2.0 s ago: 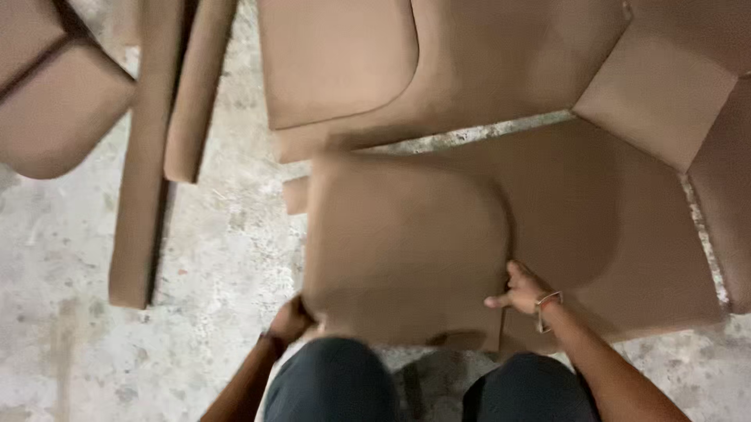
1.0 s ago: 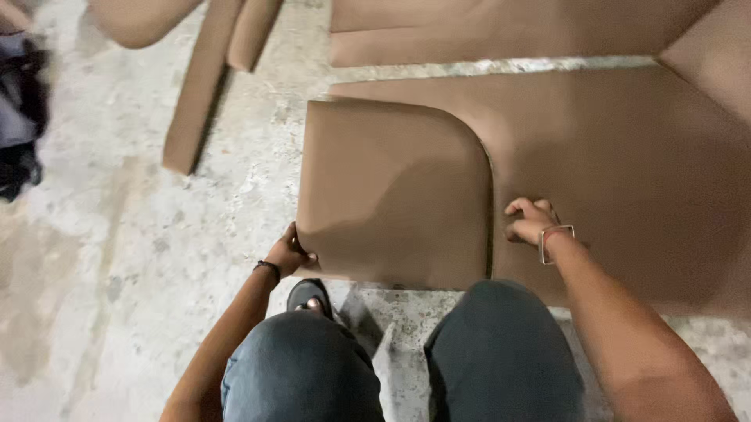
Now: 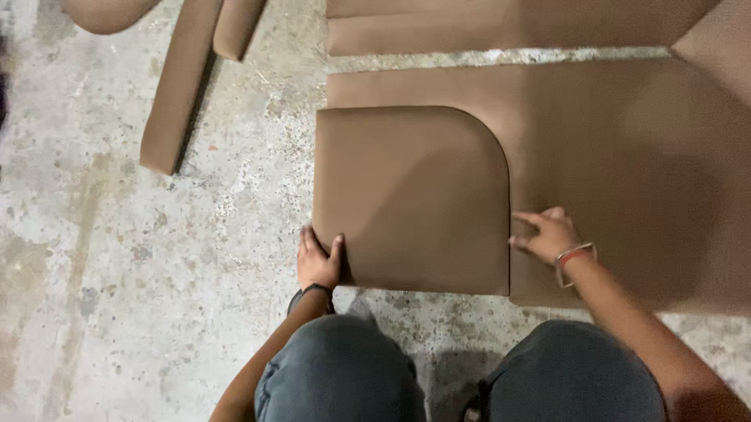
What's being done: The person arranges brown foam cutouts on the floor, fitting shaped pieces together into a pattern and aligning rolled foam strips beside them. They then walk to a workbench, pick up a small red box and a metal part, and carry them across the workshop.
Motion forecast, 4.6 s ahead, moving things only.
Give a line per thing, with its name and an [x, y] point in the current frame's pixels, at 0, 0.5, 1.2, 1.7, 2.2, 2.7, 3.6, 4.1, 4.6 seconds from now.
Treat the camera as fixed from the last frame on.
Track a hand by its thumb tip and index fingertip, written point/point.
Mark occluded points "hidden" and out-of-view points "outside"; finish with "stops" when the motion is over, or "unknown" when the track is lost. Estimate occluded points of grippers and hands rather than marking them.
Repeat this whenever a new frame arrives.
brown padded panel with a rounded corner: [411, 199] [403, 145] [440, 101] [676, 104] outside outside outside outside outside
left hand: [345, 241]/[312, 225] [353, 182]/[347, 149] [292, 244]/[334, 204] [470, 301]/[505, 204] outside outside outside outside outside
right hand: [510, 245]/[515, 219] [486, 184]/[521, 137] [640, 84]/[644, 83] outside outside outside outside outside outside

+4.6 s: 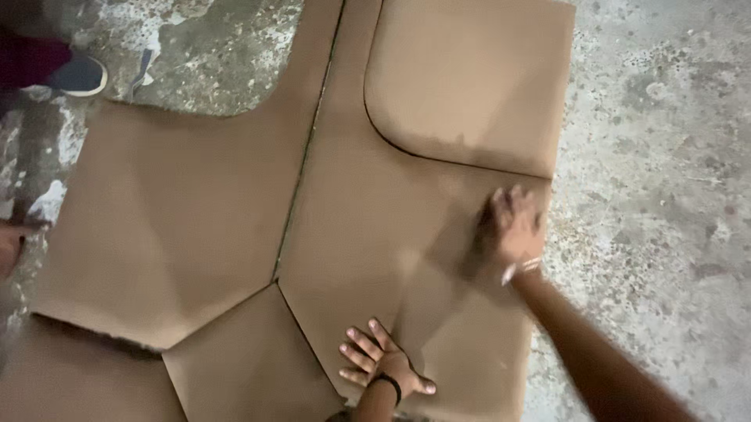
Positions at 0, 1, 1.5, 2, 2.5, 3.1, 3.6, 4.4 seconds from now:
left hand: [434, 389]/[365, 323] outside outside outside outside outside outside outside
right hand: [495, 235]/[489, 191] outside outside outside outside outside outside outside

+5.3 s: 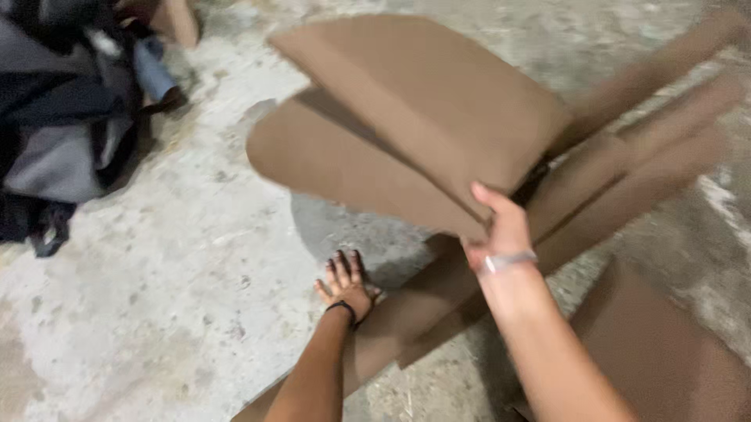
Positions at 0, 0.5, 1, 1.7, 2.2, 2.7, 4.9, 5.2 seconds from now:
brown padded panel with a rounded corner: [422, 100] outside outside hidden hidden hidden outside outside
brown padded panel with a rounded corner: [346, 158] outside outside outside outside outside hidden outside
left hand: [377, 289]/[352, 254] [417, 298]/[404, 274] outside outside outside outside unknown
right hand: [479, 195]/[479, 190] outside outside outside outside outside outside outside

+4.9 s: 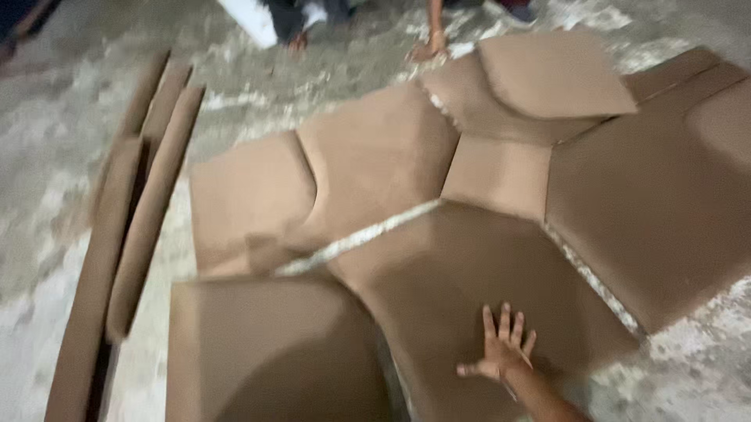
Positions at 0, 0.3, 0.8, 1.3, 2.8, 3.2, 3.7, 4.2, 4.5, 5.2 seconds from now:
brown padded panel with a rounded corner: hidden [298, 384] [348, 388] [364, 341] stops
long brown padded strip: [96, 281] [96, 281] [96, 281] [96, 281] [183, 321] [189, 312] [187, 302] [181, 312] [180, 327] [176, 349]
long brown padded strip: [153, 211] [153, 211] [153, 211] [153, 211] [153, 211] [153, 211] [133, 234] [119, 291] [122, 352] [101, 383]
right hand: [458, 375]/[489, 311] [457, 361]/[484, 298] [480, 359]/[506, 297] [358, 348]/[365, 317] [183, 363]/[191, 310] [188, 367]/[191, 313] [193, 369]/[194, 319] [183, 366]/[184, 308] [186, 370]/[162, 325] [208, 408]/[168, 380]

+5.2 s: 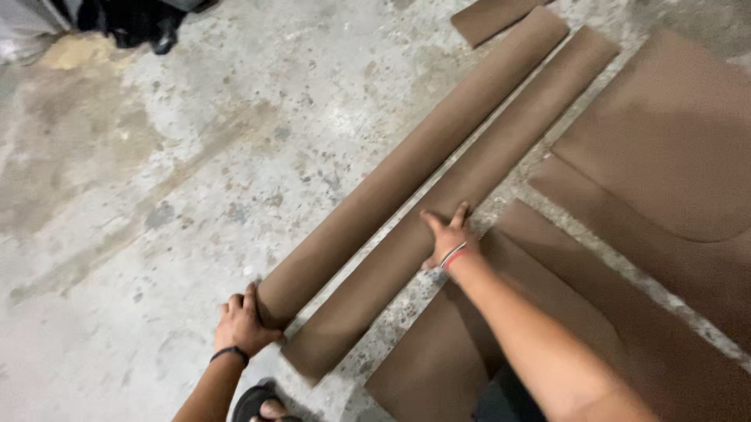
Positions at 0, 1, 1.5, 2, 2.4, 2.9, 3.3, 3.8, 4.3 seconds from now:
long brown padded strip: [458, 199] [440, 186] [446, 194] [452, 190] [447, 202] [462, 212] stops
long brown padded strip: [413, 166] [390, 159] [399, 151] [396, 154] [391, 160] [405, 151] [406, 157] [410, 166] [410, 166]
left hand: [279, 339]/[250, 284] [285, 320]/[261, 266] [292, 310]/[267, 259] [294, 311]/[267, 260] [295, 311]/[267, 263] [294, 311]/[278, 270] [289, 345]/[298, 307] [333, 319]/[350, 288] outside
right hand: [427, 268]/[425, 209] [423, 256]/[403, 196] [434, 253]/[415, 196] [434, 254]/[414, 199] [431, 265]/[411, 211] [447, 292]/[448, 262] [493, 335]/[508, 314] outside unknown

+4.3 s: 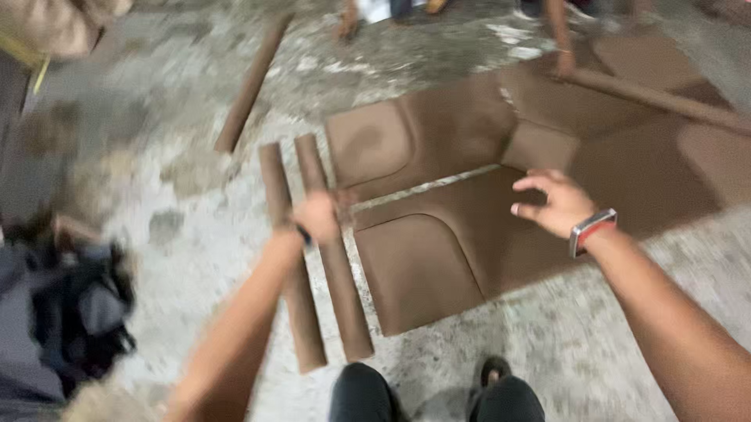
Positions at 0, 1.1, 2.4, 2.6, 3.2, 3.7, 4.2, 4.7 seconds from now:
left hand: [341, 218]/[351, 201] outside outside outside outside outside outside outside
right hand: [517, 210]/[520, 188] outside outside outside outside outside outside outside

